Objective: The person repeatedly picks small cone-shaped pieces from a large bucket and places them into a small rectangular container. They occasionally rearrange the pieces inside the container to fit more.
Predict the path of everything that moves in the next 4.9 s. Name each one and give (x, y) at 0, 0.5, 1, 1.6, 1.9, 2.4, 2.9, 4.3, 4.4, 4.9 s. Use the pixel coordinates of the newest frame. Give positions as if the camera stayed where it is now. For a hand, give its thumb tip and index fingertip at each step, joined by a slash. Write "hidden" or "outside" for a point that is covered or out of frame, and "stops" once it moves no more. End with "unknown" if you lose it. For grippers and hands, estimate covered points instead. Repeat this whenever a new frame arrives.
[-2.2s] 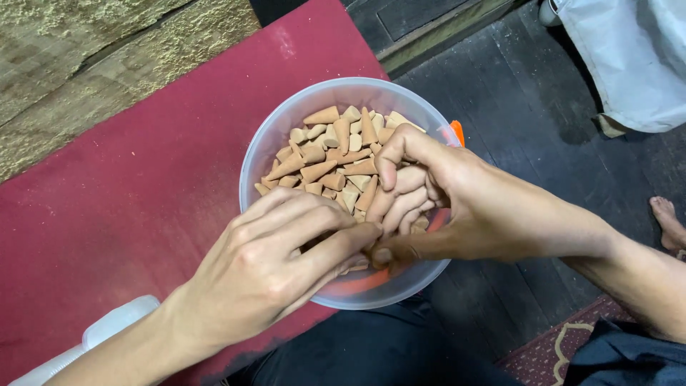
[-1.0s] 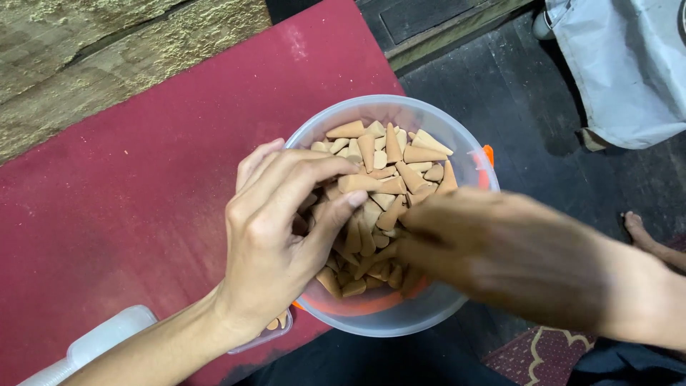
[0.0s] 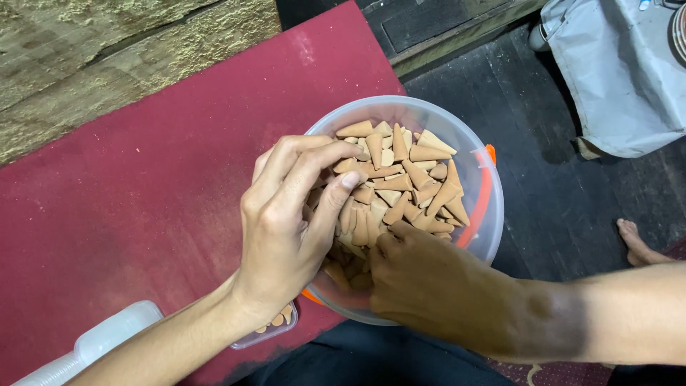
tan incense cone: (347, 166) (351, 166) (321, 207) (195, 356) (212, 328) (223, 329) hidden hidden hidden hidden
tan incense cone: hidden hidden (426, 292) outside outside (264, 353) (236, 351) (238, 330) (238, 330) hidden
left hand: (353, 170)/(356, 152) (356, 172)/(356, 153) (336, 220)/(307, 172) (204, 362)/(183, 365) (216, 337)/(209, 335) (227, 324)/(220, 323) (218, 334)/(222, 320) (220, 357)/(221, 328) (223, 354)/(222, 327) (225, 356)/(216, 328)
right hand: (391, 287)/(410, 289) (385, 262)/(383, 274) (442, 285)/(426, 276) outside outside/(286, 384) (273, 359)/(273, 351) (247, 357)/(250, 351) (234, 341)/(242, 333) (238, 339)/(242, 333) (245, 344)/(234, 322)

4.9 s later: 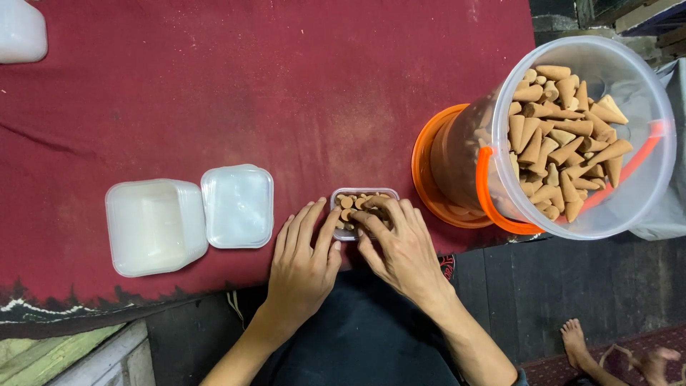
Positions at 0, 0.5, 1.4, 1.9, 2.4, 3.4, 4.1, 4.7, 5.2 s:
tan incense cone: hidden hidden hidden (621, 115) (651, 119) hidden hidden hidden hidden
left hand: (332, 240)/(337, 211) (348, 245)/(341, 207) (570, 156)/(554, 152) (572, 104)/(581, 84) (568, 114)/(577, 101) (602, 101)/(613, 72) (608, 103)/(617, 77) (599, 104)/(610, 78) (601, 107)/(613, 79)
right hand: (359, 234)/(354, 211) (415, 250)/(407, 236) (642, 161)/(665, 132) (625, 137)/(631, 125) (669, 136)/(675, 119) (593, 161)/(588, 161) (653, 147)/(658, 120) (582, 171)/(582, 171) (605, 176)/(576, 160)

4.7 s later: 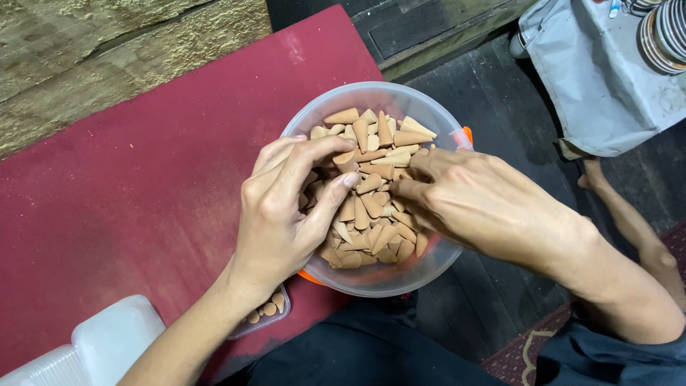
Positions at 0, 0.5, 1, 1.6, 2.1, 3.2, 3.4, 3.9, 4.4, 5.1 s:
tan incense cone: (346, 162) (345, 164) (349, 164) (346, 169) (334, 171) (232, 325) (237, 323) stops
tan incense cone: hidden hidden hidden hidden (419, 263) (279, 333) (276, 326) (275, 321) (269, 333) hidden
left hand: (351, 172)/(345, 148) (352, 175)/(346, 149) (354, 175)/(348, 151) (358, 176)/(350, 161) (344, 188)/(326, 165) (233, 333)/(226, 334) (236, 332)/(232, 332) (249, 341)/(227, 333) (243, 343)/(230, 330) (222, 346)/(217, 334)
right hand: (412, 204)/(417, 201) (443, 196)/(412, 187) (471, 214)/(428, 200) (442, 210)/(435, 198) (422, 281)/(438, 253) (288, 339)/(280, 324) (285, 334)/(278, 319) (284, 329)/(276, 315) (274, 333)/(266, 323) (222, 342)/(220, 335)

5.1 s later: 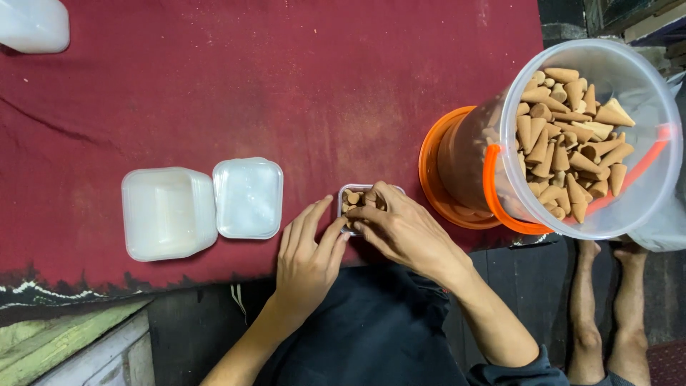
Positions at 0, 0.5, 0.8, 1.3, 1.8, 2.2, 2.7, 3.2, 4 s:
tan incense cone: hidden hidden hidden hidden hidden (399, 222) (599, 227) (605, 177) hidden
left hand: (347, 231)/(343, 220) (348, 232)/(345, 218) (347, 233)/(346, 220) (359, 247)/(351, 226) (359, 245)/(355, 221) (370, 256)/(352, 220) (450, 228)/(448, 205) (548, 202)/(551, 177) (533, 196)/(537, 171)
right hand: (357, 225)/(353, 220) (356, 231)/(363, 223) (357, 229)/(363, 224) (377, 219)/(362, 209) (374, 221)/(360, 210) (425, 237)/(407, 226) (578, 243)/(639, 227) (601, 195)/(610, 172) (568, 171)/(582, 152)

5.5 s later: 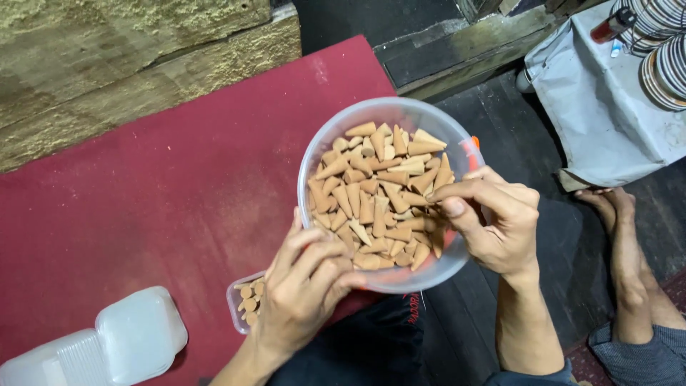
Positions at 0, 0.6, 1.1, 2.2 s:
tan incense cone: hidden hidden (400, 192) (375, 343)
left hand: (367, 287)/(345, 268) (333, 228)/(325, 215) (362, 202)/(360, 182) (219, 334)/(223, 326)
right hand: (446, 202)/(438, 197) (374, 197)/(380, 182) (415, 202)/(410, 183) (377, 343)/(389, 327)

